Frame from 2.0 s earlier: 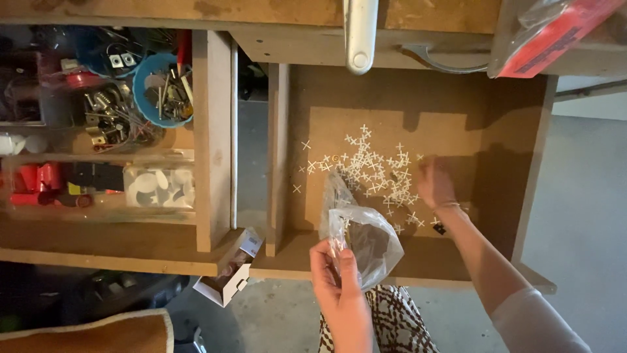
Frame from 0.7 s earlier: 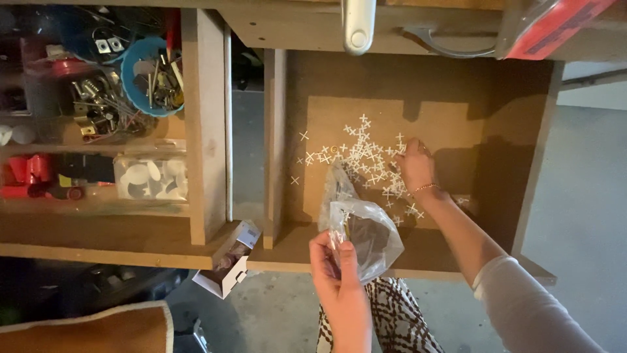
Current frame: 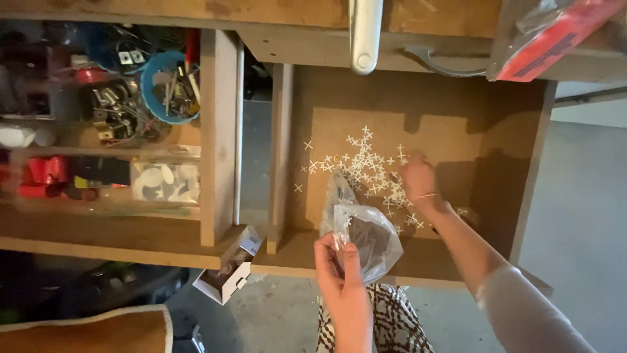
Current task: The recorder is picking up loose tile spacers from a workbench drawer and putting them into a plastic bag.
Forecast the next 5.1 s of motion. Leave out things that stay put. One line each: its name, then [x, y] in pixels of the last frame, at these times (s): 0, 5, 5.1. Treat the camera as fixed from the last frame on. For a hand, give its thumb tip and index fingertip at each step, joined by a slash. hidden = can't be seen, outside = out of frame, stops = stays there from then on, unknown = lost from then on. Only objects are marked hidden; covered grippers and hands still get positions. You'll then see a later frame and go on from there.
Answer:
clear plastic bag: [362, 233] [364, 321] [362, 322]
left hand: [350, 244]/[347, 240] outside outside
right hand: [409, 165]/[412, 163] [422, 210]/[415, 204] [425, 213]/[419, 207]

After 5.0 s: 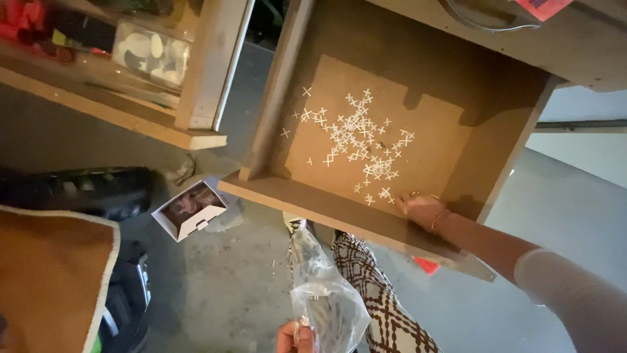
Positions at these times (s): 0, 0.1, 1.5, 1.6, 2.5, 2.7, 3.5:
clear plastic bag: [325, 299] [324, 298] [310, 323] [305, 304] [325, 306] [326, 295] [342, 267]
small bunch of black tile spacers: hidden hidden hidden [279, 276] [295, 272] [294, 260] [312, 243]
left hand: [306, 333]/[304, 331] [305, 331]/[305, 330] [276, 339]/[290, 331] [267, 340]/[280, 330] [286, 325]/[296, 299] [286, 318]/[289, 293] [315, 289]/[316, 271]
right hand: [410, 208]/[405, 202] [411, 213]/[406, 207] [318, 334]/[289, 280] [328, 330]/[292, 281] [376, 171]/[383, 150] [368, 169]/[382, 142] [369, 170]/[368, 161]

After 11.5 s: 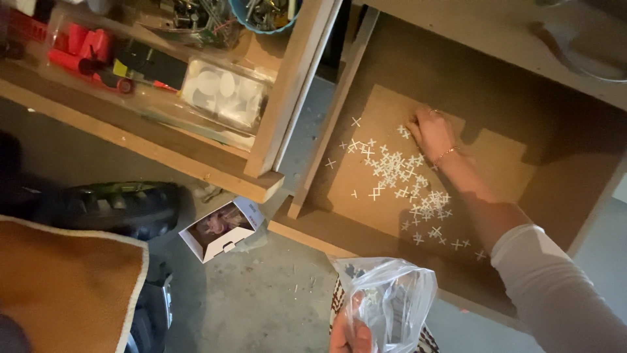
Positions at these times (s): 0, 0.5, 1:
right hand: [409, 121]/[418, 118] [410, 125]/[426, 115] [401, 322]/[381, 308]

